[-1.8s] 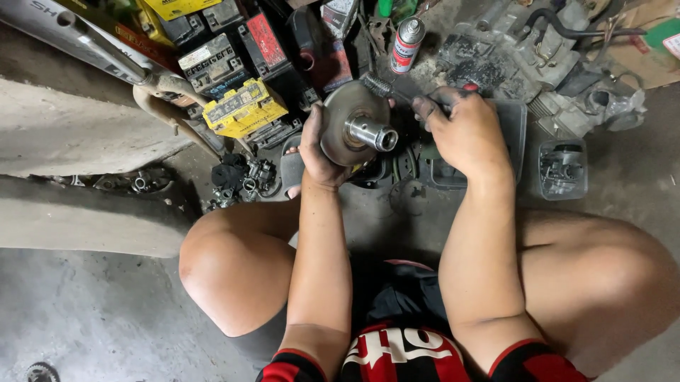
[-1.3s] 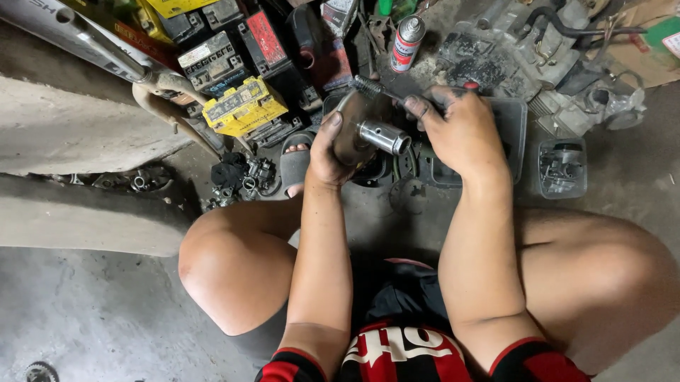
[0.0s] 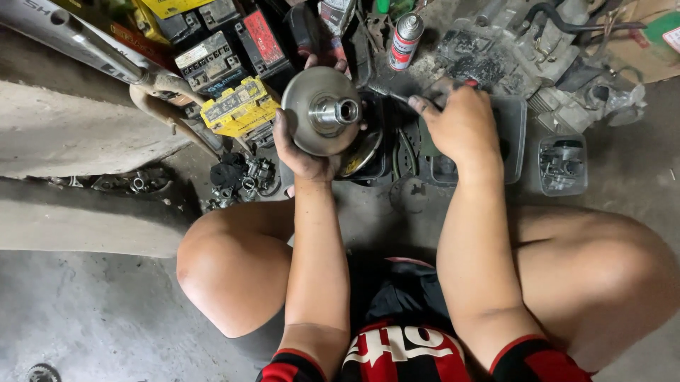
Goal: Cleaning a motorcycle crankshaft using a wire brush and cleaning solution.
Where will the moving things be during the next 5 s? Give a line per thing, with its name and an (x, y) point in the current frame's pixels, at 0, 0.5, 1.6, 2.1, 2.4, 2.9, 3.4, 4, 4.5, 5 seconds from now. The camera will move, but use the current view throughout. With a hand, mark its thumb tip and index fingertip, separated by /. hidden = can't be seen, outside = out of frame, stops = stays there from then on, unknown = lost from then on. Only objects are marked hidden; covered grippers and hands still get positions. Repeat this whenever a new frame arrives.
small dark wire brush: (402, 98) (385, 111) (398, 131) (364, 135) (380, 120) (376, 127) (379, 123) (388, 115) (392, 99) (392, 103)
left hand: (272, 108)/(308, 59) (270, 102)/(312, 75) (257, 117)/(294, 65) (266, 121)/(294, 71) (269, 118)/(300, 70) (266, 116)/(302, 65) (270, 110)/(315, 63) (278, 108)/(324, 64) stops
right hand: (416, 103)/(426, 103) (390, 115)/(396, 112) (417, 134)/(419, 131) (385, 143)/(383, 145) (398, 130)/(396, 131) (396, 134)/(393, 138) (399, 133)/(396, 131) (406, 125)/(404, 126) (413, 109)/(412, 105) (412, 113)/(409, 109)

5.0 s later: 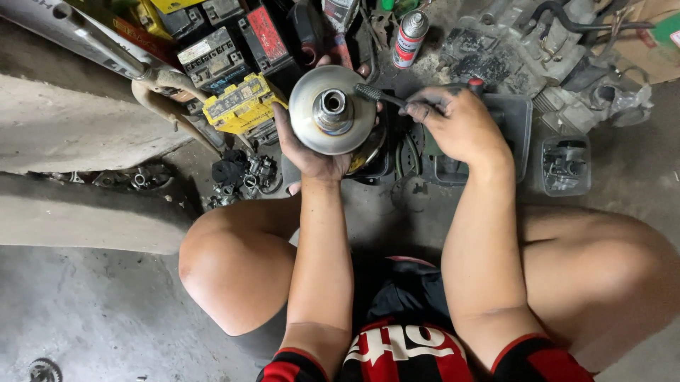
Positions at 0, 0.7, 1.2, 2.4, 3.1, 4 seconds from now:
small dark wire brush: (393, 101) (375, 131) (396, 99) (377, 117) (377, 115) (382, 98)
left hand: (275, 101)/(326, 59) (279, 108)/(312, 66) (270, 103)/(304, 71) (290, 97)/(292, 70) (293, 83)/(284, 66) (292, 95)/(293, 75)
right hand: (413, 111)/(410, 107) (396, 137)/(393, 138) (413, 110)/(410, 109) (388, 116)/(396, 113) (401, 116)/(400, 121) (398, 104)/(402, 109)

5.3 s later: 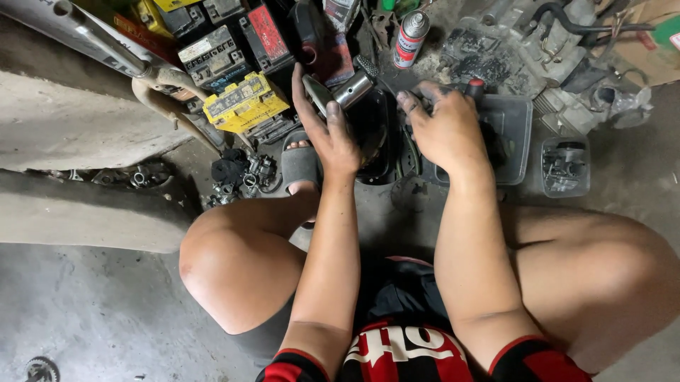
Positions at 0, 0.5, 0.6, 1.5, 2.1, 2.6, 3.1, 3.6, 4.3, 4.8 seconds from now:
round metal pulley disc with hollow shaft: (330, 101) (328, 100) (330, 101) (334, 108) (334, 109) (344, 110) (365, 122) (367, 107) (329, 104) (330, 104)
small dark wire brush: (391, 90) (395, 92) (394, 91) (389, 96) (396, 95) (410, 71) (406, 73) (446, 62) (395, 116) (390, 111)
left hand: (333, 105)/(301, 69) (329, 106)/(296, 69) (332, 107)/(301, 68) (297, 93)/(305, 71) (288, 93)/(313, 72) (300, 89)/(338, 65) (311, 88)/(379, 81) (330, 95)/(367, 69) (271, 102)/(322, 81) (270, 98)/(319, 75)
right hand: (405, 97)/(416, 94) (410, 103)/(425, 96) (408, 103)/(422, 97) (404, 97)/(407, 102) (412, 97)/(414, 97) (393, 110)/(413, 85) (384, 131)/(395, 101) (393, 84)/(411, 85) (405, 111)/(411, 111) (404, 118)/(411, 119)

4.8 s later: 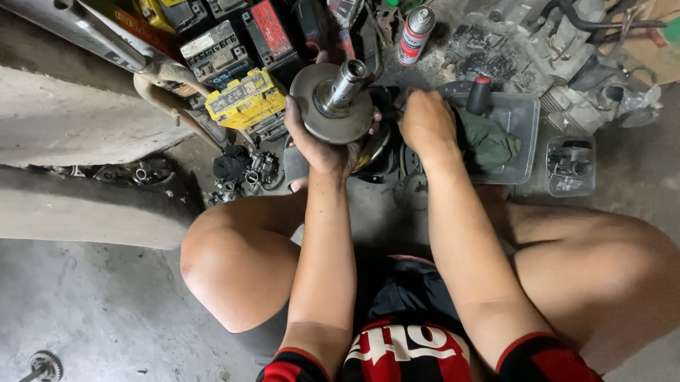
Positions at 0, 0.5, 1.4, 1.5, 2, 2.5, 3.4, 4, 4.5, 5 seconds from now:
round metal pulley disc with hollow shaft: (333, 101) (331, 100) (336, 101) (338, 102) (344, 104) (346, 105) (341, 104) (347, 106) (349, 108) (354, 108)
small dark wire brush: (393, 108) (421, 77) (414, 85) (416, 82) (415, 88) (417, 92) (418, 89) (407, 93) (411, 94) (446, 49)
left hand: (273, 95)/(321, 72) (285, 96)/(325, 55) (299, 94)/(328, 67) (299, 94)/(331, 67) (301, 92)/(342, 65) (305, 93)/(342, 66) (299, 93)/(337, 63) (299, 91)/(362, 76) (302, 92)/(365, 78) (310, 89)/(362, 69)
right hand: (407, 116)/(414, 116) (437, 82)/(453, 78) (428, 89)/(446, 80) (432, 87)/(442, 81) (433, 91)/(439, 84) (434, 95)/(449, 87) (434, 93)/(446, 87) (422, 96)/(430, 91) (425, 97)/(429, 90) (417, 94)/(434, 64)

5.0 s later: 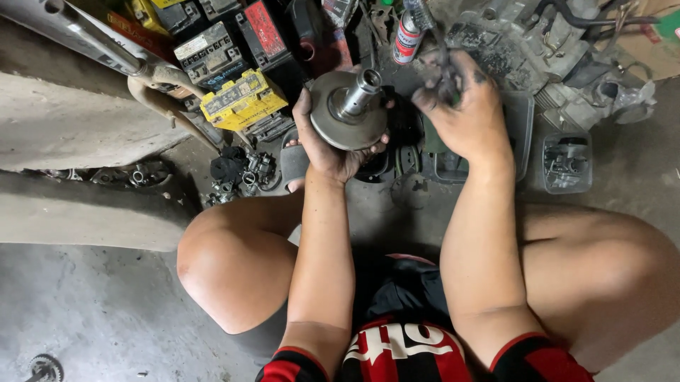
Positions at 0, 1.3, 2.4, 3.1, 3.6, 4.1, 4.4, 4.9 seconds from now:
round metal pulley disc with hollow shaft: (348, 108) (365, 105) (331, 103) (326, 101) (335, 102) stops
small dark wire brush: (439, 48) (426, 57) (387, 107) (414, 74) (402, 87) (407, 93) (424, 98) (409, 103)
left hand: (303, 90)/(356, 68) (339, 101)/(363, 66) (273, 100)/(335, 82) (277, 96)/(340, 73) (302, 98)/(328, 66) (307, 98)/(340, 74) (289, 93)/(334, 87) (306, 86)/(343, 91)
right hand: (410, 93)/(427, 62) (378, 107)/(402, 76) (398, 106)/(403, 106) (427, 81)/(442, 77) (427, 94)/(435, 84) (434, 100)/(440, 92) (451, 107)/(454, 104) (433, 106)/(441, 102)

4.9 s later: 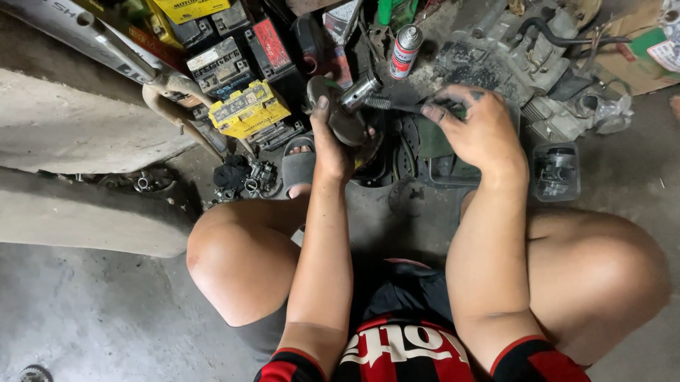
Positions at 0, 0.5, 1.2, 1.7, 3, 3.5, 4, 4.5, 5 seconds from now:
round metal pulley disc with hollow shaft: (341, 108) (348, 106) (341, 112) (343, 113) (338, 111) (327, 108) (327, 106) (324, 108) (317, 108)
small dark wire brush: (408, 108) (396, 108) (397, 119) (405, 109) (423, 86) (416, 103) (424, 98) (425, 84) (385, 119)
left hand: (313, 91)/(346, 98) (345, 99)/(326, 78) (298, 101)/(353, 72) (286, 94)/(352, 91) (298, 102)/(349, 84) (296, 103)/(338, 96) (325, 104)/(315, 69) (297, 106)/(322, 72) (270, 97)/(309, 73)
right hand: (430, 111)/(437, 108) (418, 112)/(424, 111) (415, 121)/(425, 115) (423, 110)/(429, 105) (444, 96)/(448, 88) (444, 107)/(448, 111) (445, 100)/(455, 99) (447, 94)/(460, 83) (399, 117)/(410, 116)

